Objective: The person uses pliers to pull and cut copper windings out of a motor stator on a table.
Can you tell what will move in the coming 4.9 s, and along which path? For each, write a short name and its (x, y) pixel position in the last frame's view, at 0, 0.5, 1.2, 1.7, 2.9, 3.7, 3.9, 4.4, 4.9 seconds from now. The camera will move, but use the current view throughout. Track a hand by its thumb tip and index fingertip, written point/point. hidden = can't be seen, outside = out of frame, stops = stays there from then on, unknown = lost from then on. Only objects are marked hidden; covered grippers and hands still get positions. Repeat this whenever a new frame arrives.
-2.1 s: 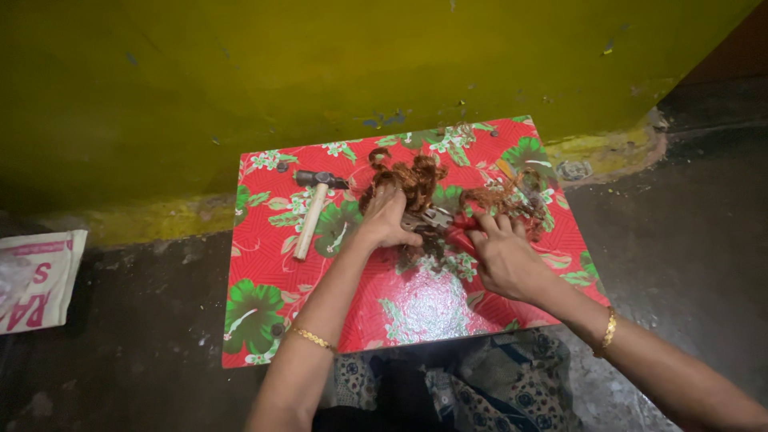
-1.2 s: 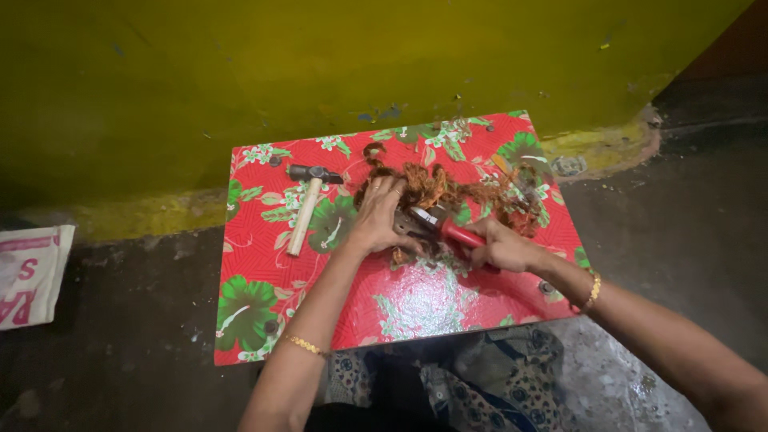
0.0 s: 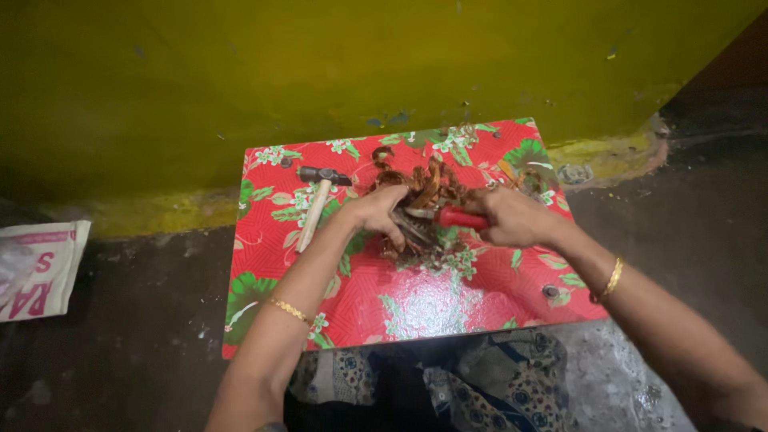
red-handled pliers: (454, 217) (462, 214) (466, 219) (466, 214) (465, 211) (461, 219) (465, 220) (457, 226) (458, 233)
left hand: (397, 247)/(407, 203) (358, 196)/(352, 166) (398, 203)/(399, 199) (396, 203)/(383, 197) (425, 217)/(422, 199) (382, 200)/(385, 194) (401, 196)/(388, 182) (431, 241)/(389, 185) (406, 218)/(389, 199)
right hand: (486, 233)/(472, 221) (471, 246)/(470, 240) (477, 254)/(475, 247) (481, 244)/(472, 236) (482, 241)/(470, 235) (475, 253)/(469, 249) (474, 253)/(469, 251) (473, 257)/(460, 247) (467, 272)/(466, 236)

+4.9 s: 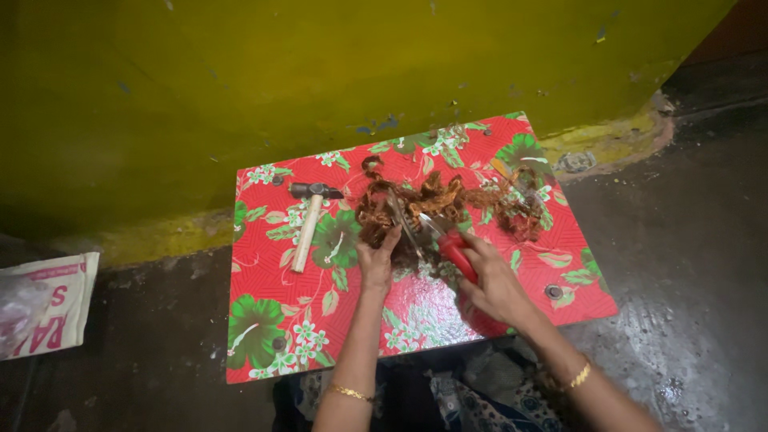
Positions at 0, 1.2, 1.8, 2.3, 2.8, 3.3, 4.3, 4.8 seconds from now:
red-handled pliers: (450, 245) (441, 245) (449, 245) (445, 243) (439, 243) (436, 243) (431, 243) (429, 243)
left hand: (398, 231)/(380, 213) (430, 258)/(377, 212) (436, 232)/(367, 237) (441, 230)/(378, 223) (413, 245)/(353, 203) (409, 225)/(371, 200) (414, 242)/(378, 205) (420, 245)/(370, 195)
right hand: (462, 284)/(458, 247) (458, 273)/(451, 251) (451, 267)/(459, 247) (454, 270)/(455, 243) (451, 276)/(450, 258) (438, 273)/(433, 275) (437, 282)/(428, 270) (447, 273)/(446, 250)

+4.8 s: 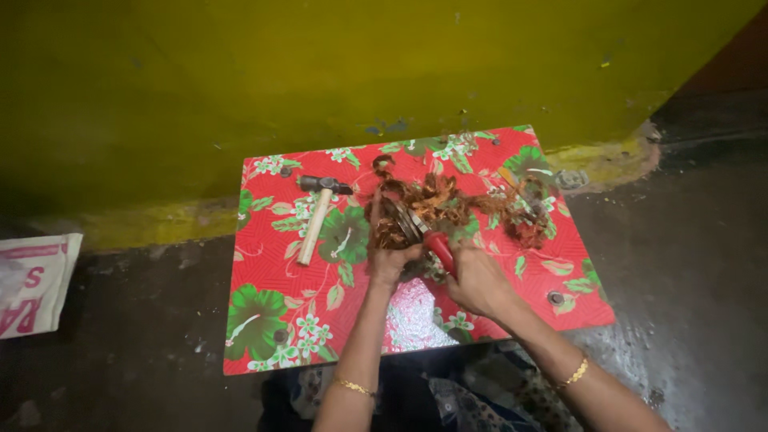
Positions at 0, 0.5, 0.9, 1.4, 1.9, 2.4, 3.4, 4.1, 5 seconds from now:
red-handled pliers: (436, 244) (439, 245) (436, 250) (442, 252) (443, 254) (449, 247) (438, 247) (441, 257) (455, 259)
left hand: (428, 245)/(379, 193) (432, 258)/(393, 201) (422, 247)/(391, 202) (421, 251)/(395, 196) (417, 246)/(392, 199) (431, 251)/(396, 199) (426, 243)/(392, 198) (420, 250)/(405, 195) (425, 237)/(392, 194)
right hand: (453, 274)/(453, 251) (454, 269)/(456, 249) (432, 273)/(449, 258) (441, 271)/(448, 283) (444, 261)/(446, 274) (465, 279)/(466, 256) (436, 276)/(450, 241) (454, 268)/(455, 286) (468, 276)/(457, 269)

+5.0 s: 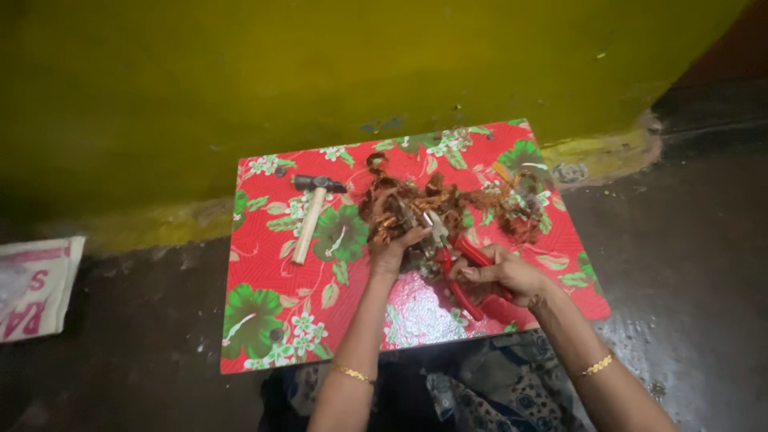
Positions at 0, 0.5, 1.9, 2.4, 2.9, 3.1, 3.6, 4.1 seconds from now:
red-handled pliers: (456, 256) (455, 247) (452, 252) (448, 249) (454, 236) (458, 244) stops
motor stator with copper windings: (401, 220) (402, 219) (405, 222) (402, 215) (406, 217) (407, 221) (414, 215) (420, 221)
left hand: (425, 234)/(393, 192) (428, 233)/(394, 193) (425, 245)/(404, 192) (422, 242)/(403, 191) (441, 230)/(394, 191) (436, 228)/(381, 205) (443, 214)/(390, 206) (403, 216)/(397, 204)
right hand: (469, 272)/(457, 266) (460, 276)/(461, 252) (446, 274)/(447, 278) (471, 253)/(462, 273) (468, 263)/(468, 238) (469, 267)/(467, 242) (468, 268)/(466, 244) (462, 264)/(461, 236)

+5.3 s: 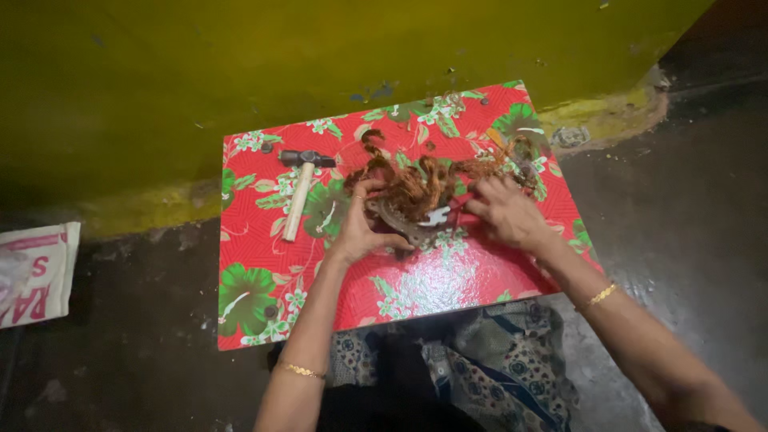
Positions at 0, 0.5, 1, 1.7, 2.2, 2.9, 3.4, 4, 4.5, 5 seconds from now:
red-handled pliers: (462, 212) (471, 172) (477, 209) (468, 215) (459, 220) (455, 227) (459, 232) (459, 223) (455, 217) (451, 215)
left hand: (406, 247)/(385, 185) (414, 223)/(389, 186) (427, 222)/(386, 199) (425, 229)/(389, 157) (425, 234)/(410, 177) (416, 235)/(409, 184) (410, 237)/(405, 187) (411, 237)/(402, 184) stops
right hand: (472, 228)/(468, 208) (489, 172)/(473, 166) (513, 229)/(502, 209) (500, 241)/(499, 226) (483, 243)/(488, 230) (456, 247)/(473, 225) (461, 234)/(461, 249) (493, 240)/(476, 224) (484, 234)/(478, 214) (479, 225)/(481, 213)

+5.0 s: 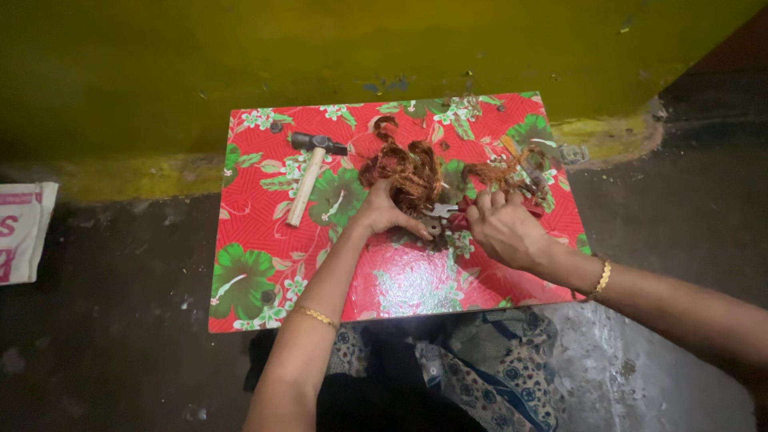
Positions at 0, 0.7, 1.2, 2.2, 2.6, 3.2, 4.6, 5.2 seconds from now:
right hand: (489, 228)/(492, 216) (480, 238)/(487, 223) (480, 225)/(475, 249) (502, 244)/(479, 222) (498, 247)/(491, 233) (490, 249)/(472, 227) (493, 227)/(483, 214) (489, 226)/(477, 208)

